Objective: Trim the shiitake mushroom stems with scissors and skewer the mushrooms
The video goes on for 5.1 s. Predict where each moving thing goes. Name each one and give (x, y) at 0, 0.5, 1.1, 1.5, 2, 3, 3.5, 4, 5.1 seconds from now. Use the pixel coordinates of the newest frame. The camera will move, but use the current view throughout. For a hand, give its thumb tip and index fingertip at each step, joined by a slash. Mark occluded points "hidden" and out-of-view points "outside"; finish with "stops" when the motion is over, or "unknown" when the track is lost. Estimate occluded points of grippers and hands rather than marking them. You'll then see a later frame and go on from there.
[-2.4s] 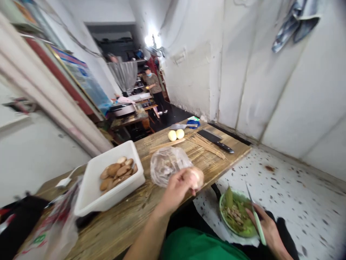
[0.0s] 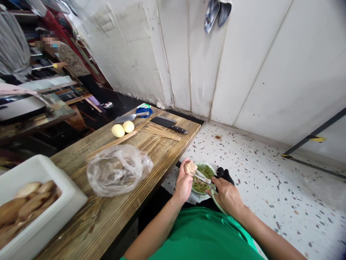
green-handled scissors: (210, 184) (208, 183) (212, 184) (207, 184) (213, 191) hidden hidden (205, 190) (155, 150)
small shiitake mushroom: (190, 168) (193, 171) (188, 167) (190, 166) (190, 172) (149, 175) hidden hidden hidden
left hand: (193, 177)/(188, 160) (194, 178)/(191, 163) (191, 176)/(186, 161) (194, 176)/(189, 159) (191, 178)/(190, 166) (153, 173)/(150, 165) (29, 197)/(7, 193) (69, 202)/(66, 196) outside
right hand: (209, 189)/(211, 179) (209, 188)/(214, 186) (212, 190)/(215, 183) (207, 190)/(210, 182) (206, 188)/(211, 196) unknown

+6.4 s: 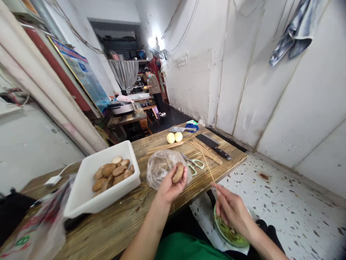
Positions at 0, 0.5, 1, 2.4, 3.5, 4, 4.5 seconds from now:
large brown shiitake mushroom: (178, 173) (185, 173) (186, 172) (186, 171) (202, 178) hidden hidden
bamboo skewer: (210, 170) (209, 203) (211, 205) (207, 197) (208, 188) hidden hidden
left hand: (177, 167)/(181, 164) (183, 166)/(187, 162) (184, 166)/(189, 162) (185, 166)/(189, 161) (173, 171)/(172, 163) unknown
right hand: (217, 190)/(210, 181) (230, 242)/(213, 216) (233, 246)/(217, 219) (220, 223)/(205, 216) (211, 194)/(207, 195) unknown

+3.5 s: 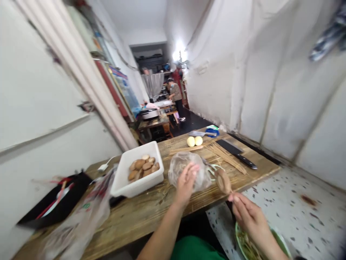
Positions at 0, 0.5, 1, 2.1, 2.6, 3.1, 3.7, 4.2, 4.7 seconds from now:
large brown shiitake mushroom: (223, 181) hidden hidden (224, 212) (223, 213) (223, 212) (224, 211) stops
small pale shiitake mushroom: hidden hidden (160, 160) (210, 175) (207, 175) (208, 177) (210, 178) (212, 179) (216, 181)
bamboo skewer: (229, 193) hidden hidden (235, 225) (234, 224) (234, 225) (235, 223) (237, 223) (237, 225)

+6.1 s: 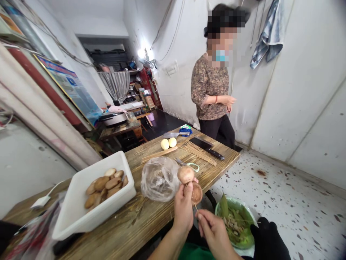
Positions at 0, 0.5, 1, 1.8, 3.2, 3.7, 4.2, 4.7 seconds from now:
large brown shiitake mushroom: (196, 193) (197, 201) (195, 203) (183, 183) (173, 176) (178, 179) (182, 178) (190, 180)
small pale shiitake mushroom: (185, 175) (183, 178) (181, 180) (170, 169) (162, 163) (168, 165) (171, 163) (178, 162)
bamboo skewer: (196, 209) (200, 213) (198, 215) (190, 205) (181, 201) (185, 209) (188, 208) (195, 213)
bamboo skewer: hidden hidden hidden hidden (201, 204) (203, 207) (206, 208) (208, 207)
left hand: (191, 182)/(194, 179) (174, 173)/(185, 173) (176, 173)/(182, 172) (182, 176)/(182, 172) (171, 165)/(170, 167) (176, 165)/(175, 169) (181, 165)/(178, 168) (189, 167)/(187, 168)
right hand: (198, 214)/(195, 225) (200, 216)/(199, 228) (198, 219)/(195, 229) (195, 182)/(198, 193) (219, 237)/(208, 216) (229, 247)/(216, 226) (230, 248)/(217, 226) (222, 230)/(211, 218)

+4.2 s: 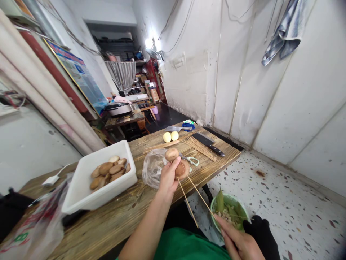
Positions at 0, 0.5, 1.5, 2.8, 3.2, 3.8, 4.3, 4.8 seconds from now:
large brown shiitake mushroom: (182, 169) (189, 171) (193, 176) (197, 179) (198, 180) (201, 186) (203, 187) (198, 180)
small pale shiitake mushroom: (172, 155) (179, 154) (182, 156) (184, 157) (186, 158) (190, 165) (192, 166) (188, 158)
bamboo skewer: (185, 197) (192, 202) (196, 208) (200, 211) (200, 212) (208, 217) (212, 219) (200, 212)
bamboo skewer: (203, 199) (205, 198) (205, 197) (206, 194) (206, 193) (210, 199) (214, 199) (209, 196)
left hand: (182, 157)/(179, 160) (190, 159)/(187, 161) (195, 164)/(191, 166) (198, 166)/(197, 169) (201, 168)/(199, 171) (185, 157)/(196, 160) (190, 158)/(198, 163) (199, 167)/(200, 158)
right hand: (222, 236)/(211, 215) (216, 219)/(206, 208) (214, 215)/(205, 205) (212, 201)/(206, 208) (208, 203)/(205, 207) (214, 199)/(209, 207) (216, 199)/(213, 211) (210, 201)/(205, 207)

